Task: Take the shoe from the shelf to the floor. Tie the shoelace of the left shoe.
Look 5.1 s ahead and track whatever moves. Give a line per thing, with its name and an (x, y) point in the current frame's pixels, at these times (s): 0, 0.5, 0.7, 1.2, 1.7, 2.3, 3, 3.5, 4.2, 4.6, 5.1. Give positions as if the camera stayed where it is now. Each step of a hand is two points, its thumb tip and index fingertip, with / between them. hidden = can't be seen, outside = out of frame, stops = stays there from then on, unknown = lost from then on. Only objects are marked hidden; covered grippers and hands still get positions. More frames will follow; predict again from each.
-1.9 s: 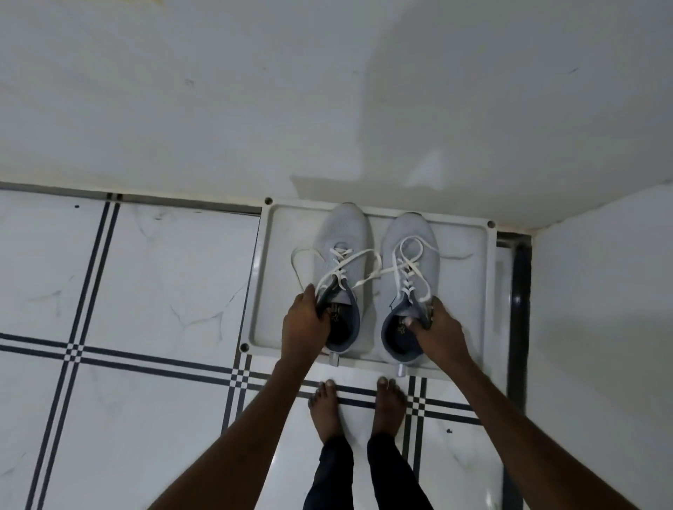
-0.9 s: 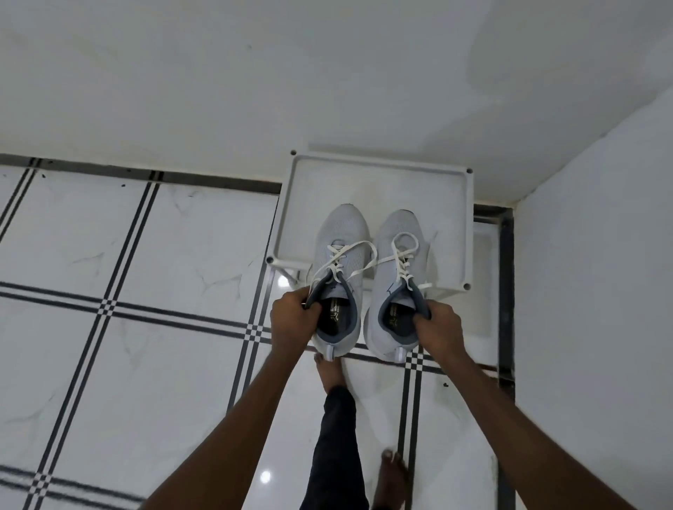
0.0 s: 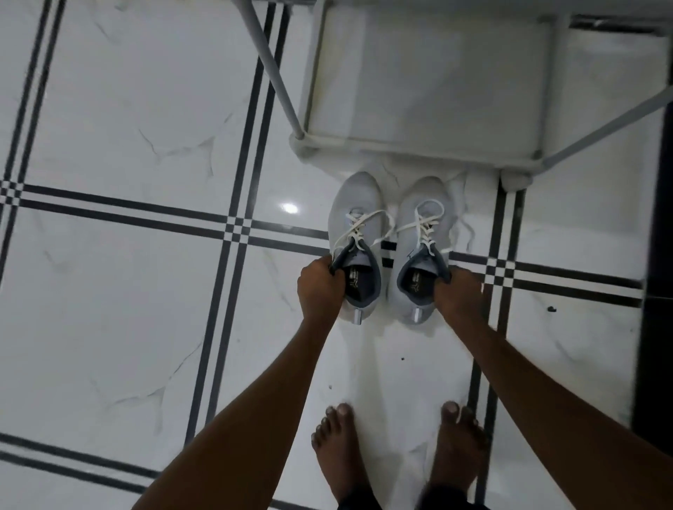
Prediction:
grey lace-up sneaker: (357, 244) (308, 235) (306, 234) (296, 231) (301, 246) (280, 248) (299, 257) (299, 252) (295, 254) (296, 255) (302, 246)
left hand: (333, 275)/(337, 277) (289, 266)/(293, 264) (300, 249)/(293, 264) (276, 216)/(267, 224) (277, 250)/(285, 247) (243, 254)/(249, 264) (224, 241)/(228, 244) (283, 235)/(281, 238) (275, 222)/(276, 230) (278, 211)/(280, 210) (262, 237)/(271, 237)
right hand: (442, 285)/(440, 285) (359, 236)/(364, 221) (322, 227)/(323, 238) (368, 182)/(364, 184) (318, 245)/(312, 246) (347, 238)/(337, 241) (319, 228)/(309, 238) (328, 218)/(320, 226) (295, 225)/(289, 226) (291, 215)/(285, 223) (333, 214)/(338, 207)

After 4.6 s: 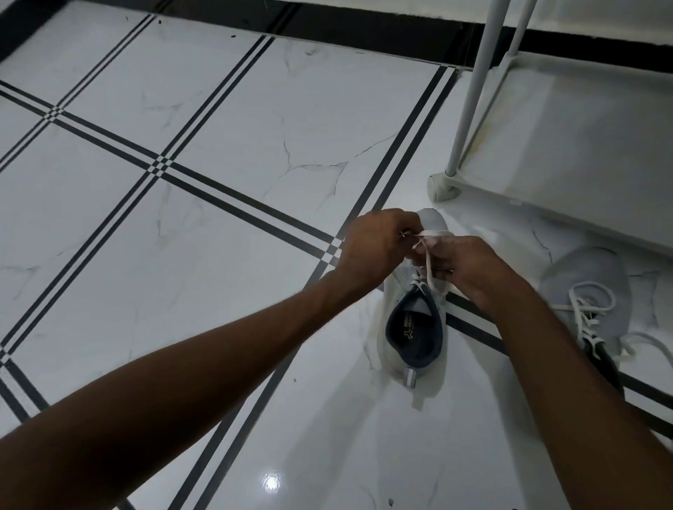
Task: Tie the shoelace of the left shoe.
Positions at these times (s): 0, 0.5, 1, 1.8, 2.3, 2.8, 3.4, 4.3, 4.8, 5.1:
left hand: (414, 235)/(415, 234) (374, 264)/(382, 268) (401, 279)/(403, 274) (397, 291)/(393, 284) (387, 293)/(391, 291) (368, 302)/(369, 304) (412, 253)/(411, 263) (417, 261)/(418, 271) (418, 277)/(420, 277) (397, 297)/(397, 294)
right hand: (426, 245)/(415, 252) (475, 262)/(480, 257) (437, 287)/(425, 276) (426, 291)/(421, 287) (432, 289)/(426, 291) (451, 307)/(451, 310) (433, 264)/(429, 270) (422, 273)/(428, 265) (432, 281)/(416, 275) (453, 289)/(448, 291)

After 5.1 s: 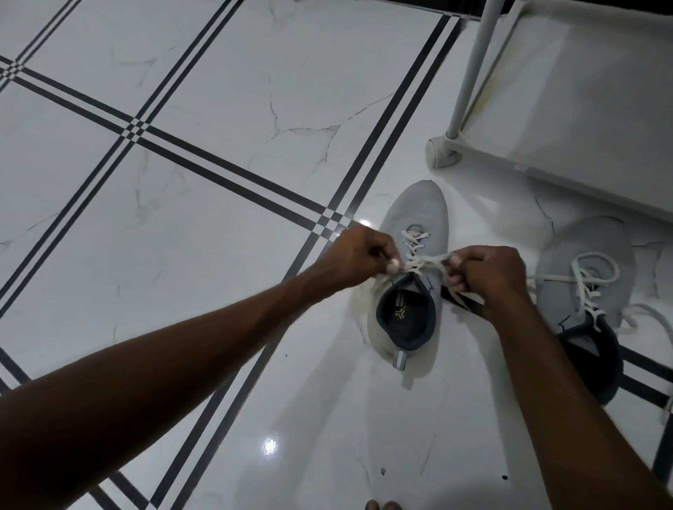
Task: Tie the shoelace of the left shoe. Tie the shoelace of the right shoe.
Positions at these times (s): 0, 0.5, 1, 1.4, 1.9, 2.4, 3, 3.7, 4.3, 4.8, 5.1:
grey lace-up sneaker: (411, 268) (414, 277) (411, 270) (412, 264) (402, 264) (404, 257) stops
grey lace-up sneaker: (587, 305) (587, 305) (587, 305) (587, 305) (587, 305) (587, 305) (637, 313) (610, 297) (599, 299) (621, 295) (661, 297)
left hand: (392, 270)/(392, 267) (398, 241)/(404, 249) (376, 240)/(384, 248) (398, 240)/(399, 244) (374, 266)/(369, 272) (419, 188)/(428, 192) (581, 302)/(609, 285) (527, 288)/(528, 289) (510, 271)/(502, 259) (555, 267)/(545, 262) (582, 269)/(600, 273)
right hand: (451, 261)/(446, 263) (449, 238)/(444, 245) (448, 244)/(447, 250) (451, 252)/(453, 241) (443, 249)/(446, 244) (464, 207)/(449, 212) (623, 342)/(611, 329) (595, 312)/(578, 313) (607, 330)/(610, 309) (623, 270)/(601, 272) (651, 229)/(627, 228)

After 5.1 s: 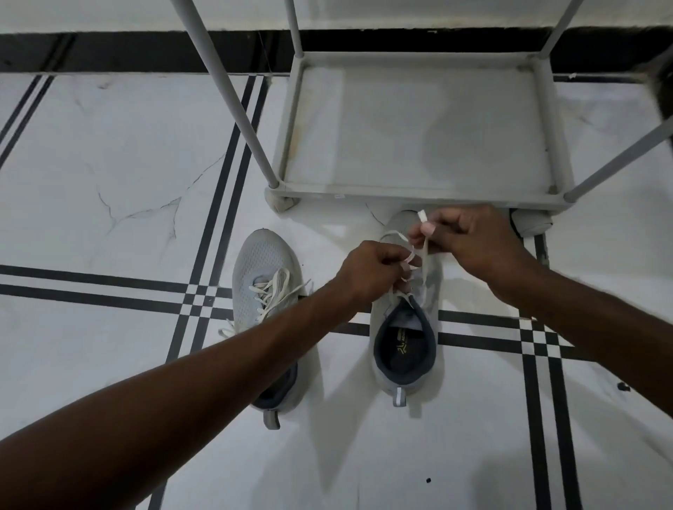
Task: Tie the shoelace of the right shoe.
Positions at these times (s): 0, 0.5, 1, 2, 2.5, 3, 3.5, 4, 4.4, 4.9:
grey lace-up sneaker: (406, 303) (406, 301) (409, 299) (413, 303) (410, 304) (409, 309) (407, 308) (413, 312) (420, 325) (418, 314)
left hand: (403, 271)/(416, 269) (388, 257)/(387, 262) (373, 250)/(374, 259) (364, 300)/(372, 299) (349, 311)/(353, 318) (372, 321)/(371, 309) (371, 323)/(373, 310) (355, 321)/(358, 321) (379, 286)/(384, 289) (402, 283)/(407, 276)
right hand: (425, 226)/(412, 229) (407, 271)/(394, 271) (427, 238)/(423, 250) (436, 297)/(428, 300) (456, 307)/(450, 312) (430, 314)/(430, 312) (430, 312)/(421, 307) (446, 318)/(439, 316) (448, 306)/(443, 311) (416, 291)/(404, 281)

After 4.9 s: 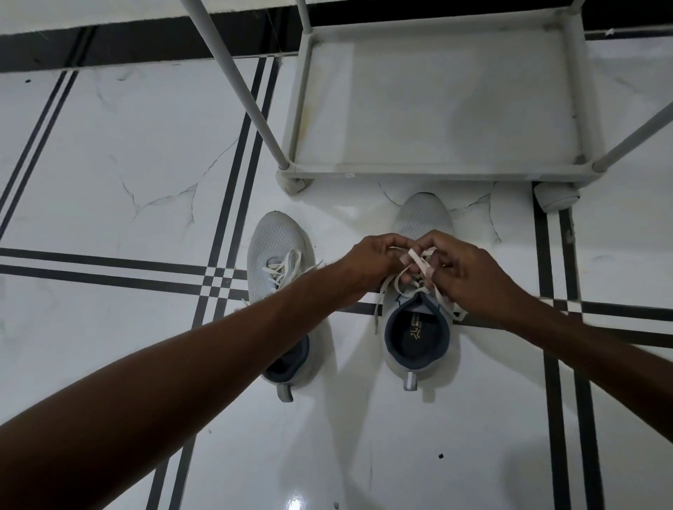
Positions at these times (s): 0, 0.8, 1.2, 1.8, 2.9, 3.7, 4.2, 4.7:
grey lace-up sneaker: (278, 286) (278, 286) (278, 286) (278, 286) (278, 286) (278, 286) (277, 296) (296, 301)
grey lace-up sneaker: (420, 286) (420, 287) (422, 288) (417, 288) (415, 291) (413, 293) (409, 293) (377, 286)
left hand: (412, 261)/(418, 255) (413, 259)/(418, 268) (411, 268)/(410, 265) (372, 314)/(373, 311) (396, 263)/(395, 288) (367, 264)/(389, 289) (291, 338)/(268, 311) (308, 336)/(295, 299)
right hand: (426, 269)/(413, 258) (425, 275)/(426, 252) (429, 271)/(423, 269) (464, 284)/(462, 289) (432, 270)/(440, 270) (436, 253)/(424, 272) (397, 330)/(425, 292) (395, 321)/(400, 279)

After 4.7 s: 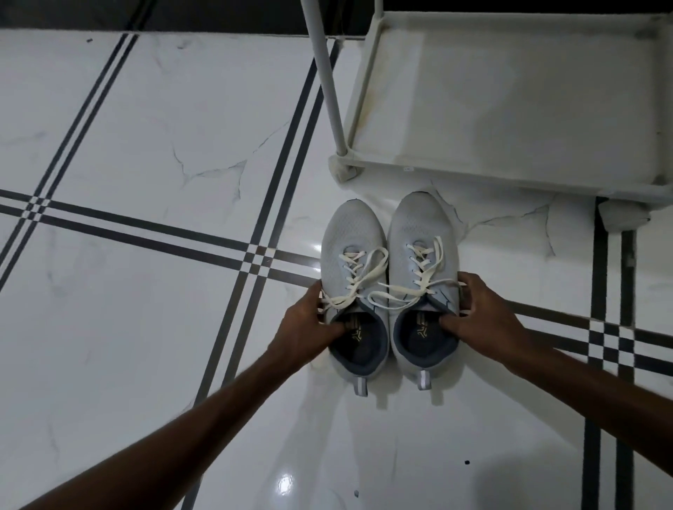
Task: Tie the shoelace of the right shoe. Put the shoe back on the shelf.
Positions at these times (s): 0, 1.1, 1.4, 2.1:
grey lace-up sneaker: (424, 284) hidden hidden outside

